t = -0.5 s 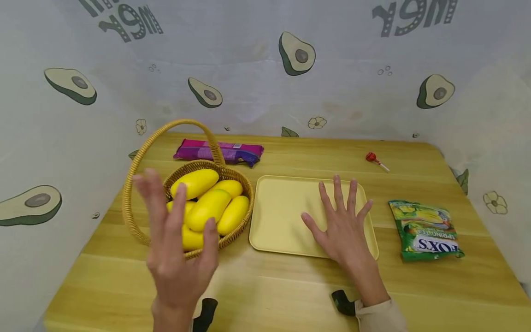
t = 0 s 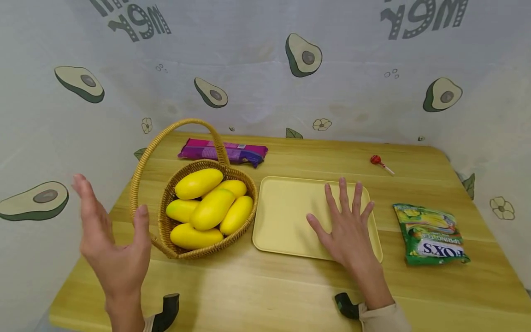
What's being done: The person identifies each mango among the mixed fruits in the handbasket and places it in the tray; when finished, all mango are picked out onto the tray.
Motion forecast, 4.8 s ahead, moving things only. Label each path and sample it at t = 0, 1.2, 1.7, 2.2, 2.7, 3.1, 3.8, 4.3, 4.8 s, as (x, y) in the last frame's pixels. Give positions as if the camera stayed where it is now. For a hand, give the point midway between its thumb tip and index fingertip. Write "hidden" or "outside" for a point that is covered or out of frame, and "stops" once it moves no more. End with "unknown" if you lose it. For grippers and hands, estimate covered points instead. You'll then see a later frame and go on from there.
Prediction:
yellow mango: (199, 183) (199, 183) (199, 183) (199, 183) (195, 183) (196, 183) (197, 179) (225, 173) (259, 170)
left hand: (123, 194) (161, 226) stops

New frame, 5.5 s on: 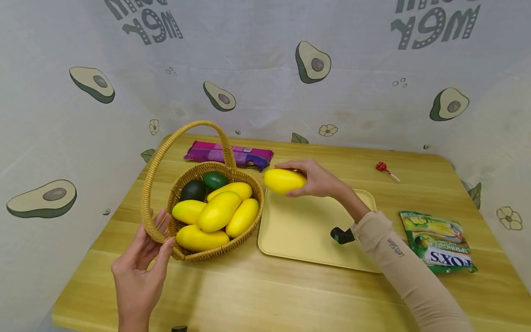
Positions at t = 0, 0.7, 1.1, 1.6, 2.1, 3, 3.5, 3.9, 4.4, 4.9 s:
right hand: (290, 182) (292, 190) (293, 187) (293, 188) (292, 179) (244, 194) (221, 200) (219, 206) (220, 207) (221, 200)

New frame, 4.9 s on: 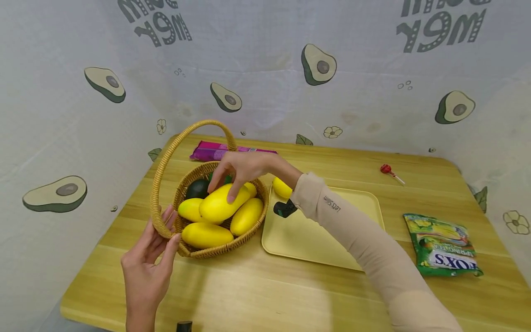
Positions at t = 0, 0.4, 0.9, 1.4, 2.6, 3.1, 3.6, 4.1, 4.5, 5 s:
yellow mango: (225, 202) (240, 193) (266, 188) (285, 194) (295, 208) (295, 211) (295, 214) stops
right hand: (226, 198) (243, 186) (272, 182) (291, 189) (301, 205) (300, 209) stops

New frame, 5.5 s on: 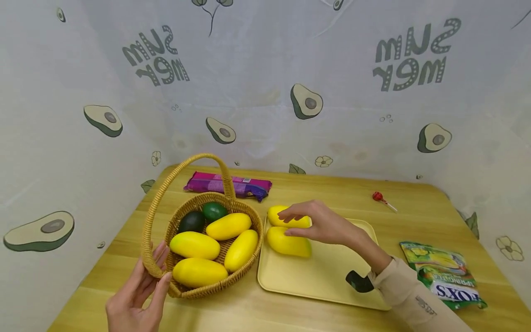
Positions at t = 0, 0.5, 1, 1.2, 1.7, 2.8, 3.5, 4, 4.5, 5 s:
yellow mango: (195, 245) (195, 245) (195, 245) (195, 245) (195, 243) (195, 242) (202, 222) (243, 218) (268, 235) (288, 254)
right hand: (291, 228) (257, 229) (216, 224) (208, 228) (200, 235) (200, 240) (209, 218) (249, 214) (272, 231) (292, 255)

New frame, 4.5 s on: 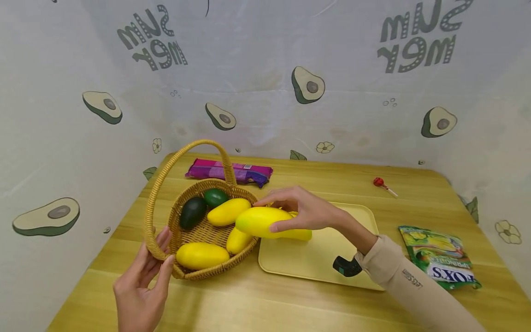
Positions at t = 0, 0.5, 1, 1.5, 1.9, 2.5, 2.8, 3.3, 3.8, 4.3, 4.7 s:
yellow mango: (266, 222) (287, 240) (291, 252) (290, 256) (291, 256) (291, 259) (291, 257) (291, 258) stops
right hand: (270, 218) (291, 242) (295, 256) (293, 261) (295, 259) (298, 261) (296, 260) (296, 261) (294, 257) (263, 234) (219, 217)

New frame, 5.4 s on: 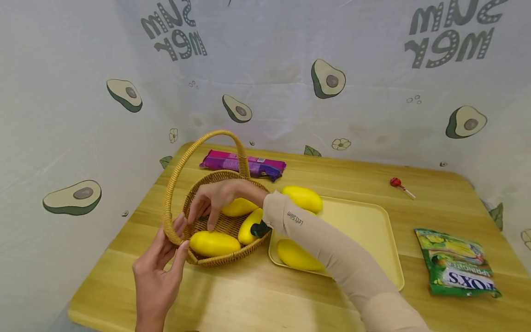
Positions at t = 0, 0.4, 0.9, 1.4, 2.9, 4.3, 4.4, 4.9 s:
yellow mango: (215, 244) (215, 244) (216, 245) (217, 242) (276, 203) (354, 205) stops
right hand: (206, 227) (206, 229) (204, 239) (207, 240) (291, 196) (367, 208) stops

